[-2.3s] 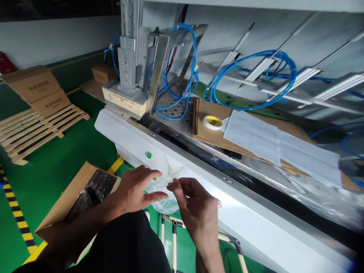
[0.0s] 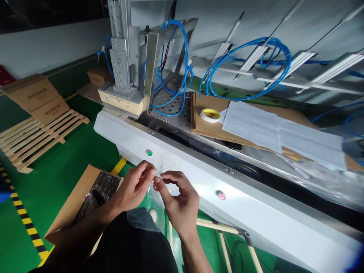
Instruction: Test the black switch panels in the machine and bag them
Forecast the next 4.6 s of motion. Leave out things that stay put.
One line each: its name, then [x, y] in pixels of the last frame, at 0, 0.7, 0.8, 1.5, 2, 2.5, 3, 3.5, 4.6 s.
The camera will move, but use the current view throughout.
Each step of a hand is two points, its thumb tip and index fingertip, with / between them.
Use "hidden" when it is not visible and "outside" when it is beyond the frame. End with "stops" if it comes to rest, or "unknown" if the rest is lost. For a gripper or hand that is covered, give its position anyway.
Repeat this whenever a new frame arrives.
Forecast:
clear plastic bag: [147, 206] [147, 208] [146, 207] [144, 210] [143, 212] [139, 212] [127, 195] [134, 186] [183, 140]
left hand: [155, 169]/[153, 176] [155, 173]/[154, 178] [159, 178]/[156, 177] [153, 174]/[153, 179] [150, 173]/[148, 179] [141, 165]/[139, 170] [127, 169]/[124, 173] [124, 166]/[119, 170] [171, 131]/[166, 126]
right hand: [155, 177]/[158, 176] [158, 180]/[159, 184] [158, 180]/[158, 183] [162, 174]/[159, 173] [169, 174]/[166, 180] [176, 177]/[172, 183] [166, 192]/[164, 188] [166, 184]/[164, 187] [173, 155]/[182, 146]

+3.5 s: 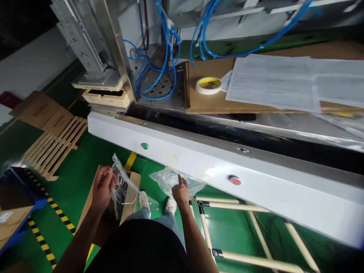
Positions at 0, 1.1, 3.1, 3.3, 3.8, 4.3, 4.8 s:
black switch panel: [106, 93] [106, 93] [102, 96] [109, 120] [153, 114] [176, 130] [186, 137]
clear plastic bag: [124, 187] [178, 122] [181, 122] stops
left hand: [111, 168]/[110, 172] [162, 118]/[156, 113] [115, 148]/[118, 141] [111, 137]/[103, 123] [142, 125]/[141, 113] [160, 138]/[163, 126] [168, 142]/[174, 131]
right hand: [171, 175]/[171, 178] [170, 144]/[178, 131] [109, 102]/[108, 95] [110, 127]/[110, 117] [180, 156]/[179, 153] [183, 156]/[180, 150] [185, 160]/[181, 153]

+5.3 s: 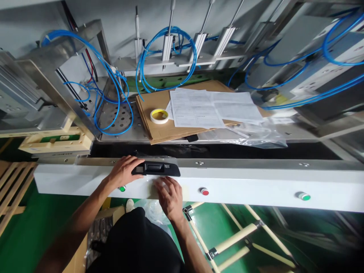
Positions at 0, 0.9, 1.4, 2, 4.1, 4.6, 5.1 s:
black switch panel: [155, 168] [152, 166] [148, 168] [151, 174] [150, 176] [195, 232] [179, 234]
clear plastic bag: [145, 152] [145, 152] [145, 152] [145, 152] [157, 229] [172, 264] [192, 255]
left hand: [141, 174]/[144, 161] [128, 177]/[131, 176] [120, 179]/[123, 181] [116, 181]/[119, 179] [140, 205]/[137, 193] [181, 256]/[174, 237] [170, 270]/[169, 248]
right hand: [159, 186]/[155, 182] [161, 182]/[157, 180] [152, 177]/[148, 167] [156, 180]/[151, 170] [190, 253]/[188, 272] [165, 247]/[165, 247] [185, 233]/[177, 229]

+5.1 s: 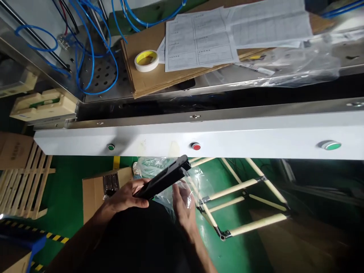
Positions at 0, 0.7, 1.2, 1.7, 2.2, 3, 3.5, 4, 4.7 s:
black switch panel: [163, 178] [102, 160] [100, 158] [97, 149] [83, 144] [96, 141] [89, 145] [88, 152] [80, 142]
clear plastic bag: [173, 193] [128, 191] [125, 190] [139, 177] [137, 164] [131, 147] [125, 155] [123, 170] [113, 164]
left hand: [148, 202]/[155, 189] [98, 181]/[102, 174] [93, 182]/[103, 175] [91, 172]/[104, 167] [74, 173]/[102, 154] [91, 168]/[111, 157] [85, 173]/[103, 160] [79, 185]/[102, 170] [59, 195]/[87, 169]

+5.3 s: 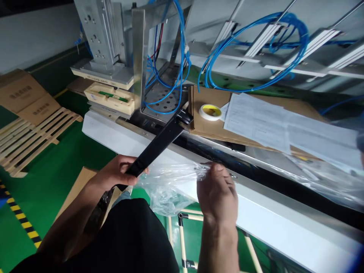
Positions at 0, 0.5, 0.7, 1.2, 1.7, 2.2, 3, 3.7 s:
black switch panel: [156, 148] [196, 225] [180, 238] [183, 233] [161, 167] [189, 149] [165, 144] [165, 146]
clear plastic bag: [171, 179] [176, 178] [157, 180] [162, 176] [177, 187] [173, 189] [172, 181] [171, 179]
left hand: [140, 180]/[146, 171] [151, 218]/[156, 187] [150, 225]/[155, 203] [151, 201]/[169, 205] [130, 205]/[149, 174] [170, 186]/[175, 176] [157, 170]/[158, 168] [157, 169]/[158, 166]
right hand: [215, 162]/[208, 168] [217, 163]/[206, 162] [187, 183]/[183, 173] [205, 157]/[202, 161] [209, 166]/[205, 169] [216, 154]/[210, 143] [195, 172]/[190, 178] [193, 170]/[189, 171]

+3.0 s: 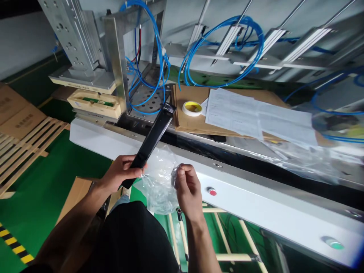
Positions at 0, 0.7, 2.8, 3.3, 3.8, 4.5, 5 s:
black switch panel: [149, 144] [149, 146] [130, 130] [121, 120] [104, 140] [94, 187] [67, 171]
clear plastic bag: [159, 178] [158, 176] [171, 163] [178, 167] [149, 152] [174, 176] [138, 191]
left hand: [142, 170]/[145, 168] [142, 169]/[145, 165] [130, 158]/[127, 148] [124, 153]/[127, 147] [118, 178]/[119, 162] [108, 234]/[113, 203] [90, 200]/[99, 179]
right hand: [179, 167]/[177, 173] [177, 165]/[175, 167] [194, 165]/[186, 156] [210, 163]/[200, 156] [160, 158]/[159, 159] [170, 181]/[171, 181] [167, 179]/[165, 185]

